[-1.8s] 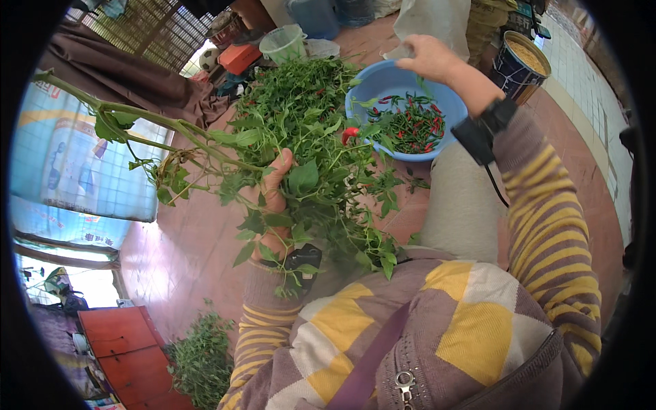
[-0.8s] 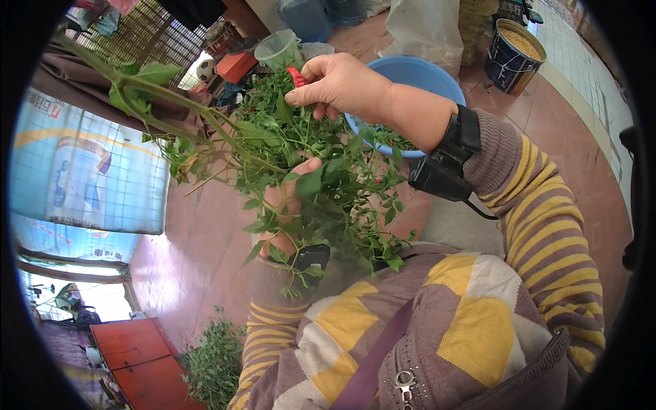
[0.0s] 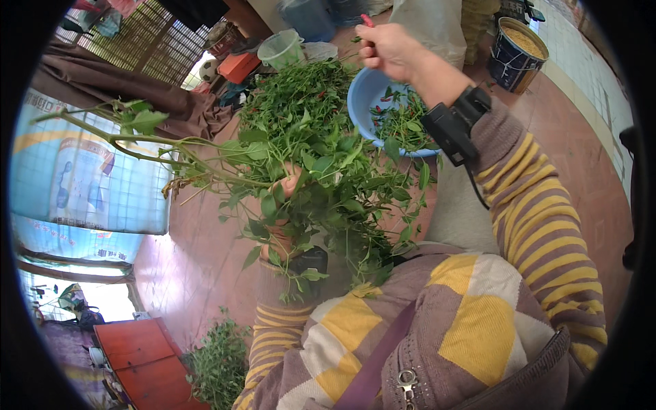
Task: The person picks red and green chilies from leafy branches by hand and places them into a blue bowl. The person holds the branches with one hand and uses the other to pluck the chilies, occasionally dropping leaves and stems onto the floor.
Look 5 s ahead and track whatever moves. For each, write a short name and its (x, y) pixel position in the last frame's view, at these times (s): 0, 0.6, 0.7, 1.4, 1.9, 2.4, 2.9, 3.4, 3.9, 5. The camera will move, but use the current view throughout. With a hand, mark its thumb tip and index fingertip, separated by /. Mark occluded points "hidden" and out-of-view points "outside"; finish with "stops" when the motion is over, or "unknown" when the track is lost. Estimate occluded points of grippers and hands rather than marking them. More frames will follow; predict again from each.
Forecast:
large leafy chili branch: (287, 182) (284, 194) (286, 195) (289, 195) (289, 204) (283, 199) (284, 205) (268, 211) (272, 204) (278, 177)
left hand: (307, 181)/(306, 175) (257, 194)/(268, 203) (279, 185)/(282, 194) (258, 182)/(271, 169) (235, 193)/(245, 174) (221, 194)/(212, 188) (233, 210)/(224, 205) (239, 219)/(230, 215) (234, 208)/(226, 205) (224, 218)/(218, 220)
right hand: (356, 29)/(362, 37) (390, 14)/(392, 8) (361, 63)/(349, 49) (340, 128)/(341, 132) (337, 74)/(342, 90) (404, 65)/(406, 67) (431, 191)/(430, 188) (429, 202)/(428, 198) (369, 144)/(372, 144) (373, 122)/(376, 116)

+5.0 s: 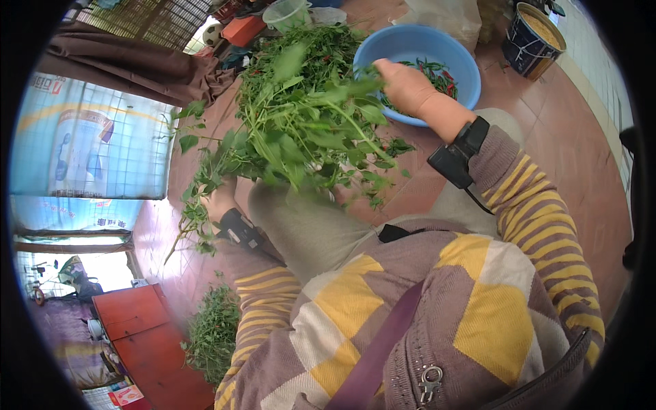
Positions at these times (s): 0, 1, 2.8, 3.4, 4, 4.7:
large leafy chili branch: (277, 138) (252, 142) (251, 134) (248, 150) (251, 156) (244, 167)
handful of green chilies: hidden hidden (339, 194) (375, 191) hidden hidden
left hand: (219, 179)/(213, 181) (194, 180)/(201, 165) (191, 169)/(201, 152) (187, 191)/(196, 177) (187, 205)/(195, 193) (184, 216)/(191, 203)
right hand: (377, 84)/(381, 78) (329, 141)/(328, 136) (309, 175)/(297, 200) (351, 190)/(353, 192) (346, 117)/(351, 119) (382, 65)/(384, 74)

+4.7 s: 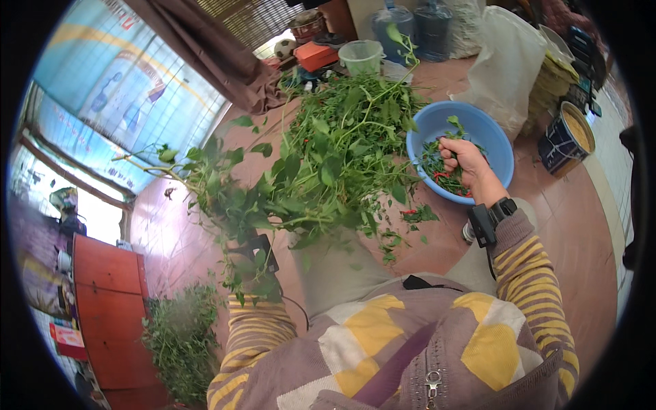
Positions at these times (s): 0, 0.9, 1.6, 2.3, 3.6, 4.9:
large leafy chili branch: (287, 184) (247, 240) (153, 346) hidden hidden hidden
handful of green chilies: hidden hidden hidden (416, 164) (434, 186) hidden
small leafy sprig: (451, 131) hidden (412, 174) (427, 124) hidden hidden
left hand: (210, 205)/(219, 196) (265, 239)/(262, 243) (200, 253)/(199, 252) (421, 149)/(423, 158) (390, 186)/(390, 187) (388, 155)/(378, 149)
right hand: (444, 138)/(443, 147) (426, 217)/(434, 216) (410, 186)/(416, 189) (418, 137)/(407, 145) (426, 195)/(431, 194) (458, 170)/(459, 163)

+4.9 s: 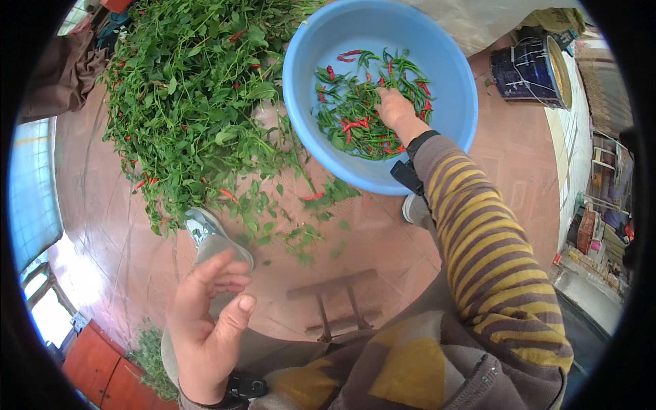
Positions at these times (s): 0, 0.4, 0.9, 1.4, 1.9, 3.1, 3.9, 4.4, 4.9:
small leafy sprig: hidden hidden hidden (408, 60) (465, 55) (415, 166) (465, 106) (457, 132) (438, 157)
left hand: (256, 298)/(224, 251) (248, 278)/(225, 235) (257, 276)/(236, 232) (286, 308)/(268, 274) (337, 267)/(326, 242) (365, 222)/(365, 206) (371, 242)/(373, 254) (349, 164)/(360, 170) (159, 226)/(182, 200)
right hand: (380, 105)/(380, 92) (389, 117)/(387, 116) (376, 115)/(371, 110) (404, 73)/(408, 73) (469, 63)/(469, 58) (408, 176)/(392, 163) (472, 94)/(467, 95) (475, 113)/(462, 110) (435, 138)/(417, 126)

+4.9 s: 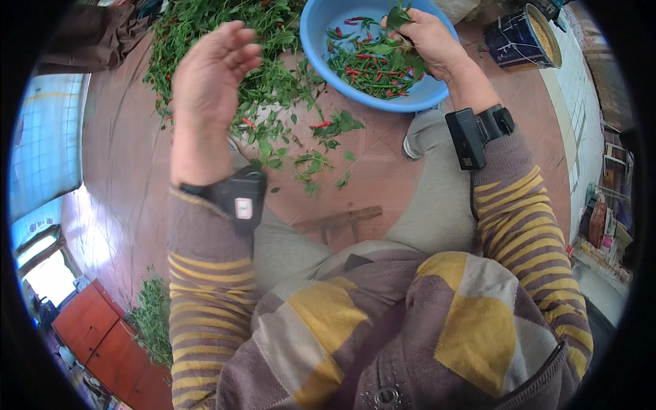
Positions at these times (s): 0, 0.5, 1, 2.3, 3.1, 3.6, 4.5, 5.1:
small leafy sprig: (398, 36) (338, 138) (324, 168) stops
small forked chili branch: (305, 87) (305, 87) (305, 87) (286, 97) (270, 57) (296, 42) (286, 60) (245, 78)
wrinkled red chili: hidden hidden hidden hidden (244, 156) (243, 159) (241, 167) (264, 107)
left hand: (223, 30)/(237, 27) (86, 129)/(95, 112) (109, 127)/(130, 107) (129, 114)/(147, 100) (149, 102)/(158, 98) (219, 69)/(239, 72) (206, 70)/(215, 86) (204, 79)/(203, 81)
right hand: (395, 27)/(382, 22) (341, 151)/(336, 141) (306, 117)/(315, 102) (262, 141)/(263, 117) (297, 65)/(291, 56) (340, 32)/(315, 24) (347, 30)/(337, 27) (303, 95)/(299, 102)

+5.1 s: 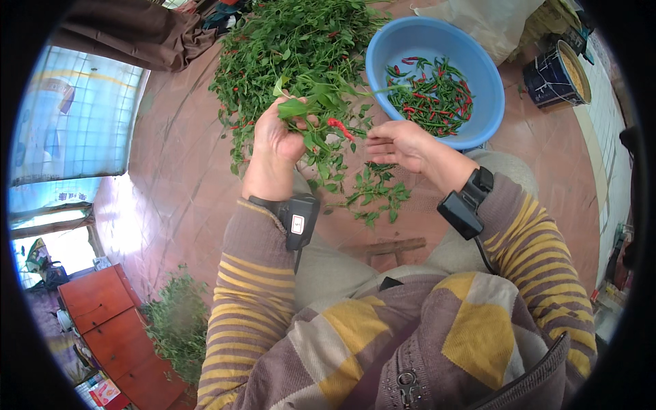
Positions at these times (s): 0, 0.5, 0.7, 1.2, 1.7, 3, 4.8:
small forked chili branch: (323, 100) (324, 88) (320, 77) (324, 84) (323, 69) (377, 117) (362, 72)
wrinkled red chili: (340, 128) (366, 131) (364, 133) (359, 158) (354, 153) (361, 133) hidden
left hand: (288, 94)/(288, 96) (298, 92)/(315, 99) (290, 89)/(303, 100) (296, 80)/(309, 106) (288, 75)/(299, 103) (348, 122)/(358, 126) (350, 100)/(353, 118)
right hand: (373, 123)/(367, 130) (340, 141)/(347, 154) (345, 148)/(354, 159) (365, 157)/(370, 157) (418, 96)/(422, 93) (363, 140)/(363, 135) (370, 155)/(377, 147)

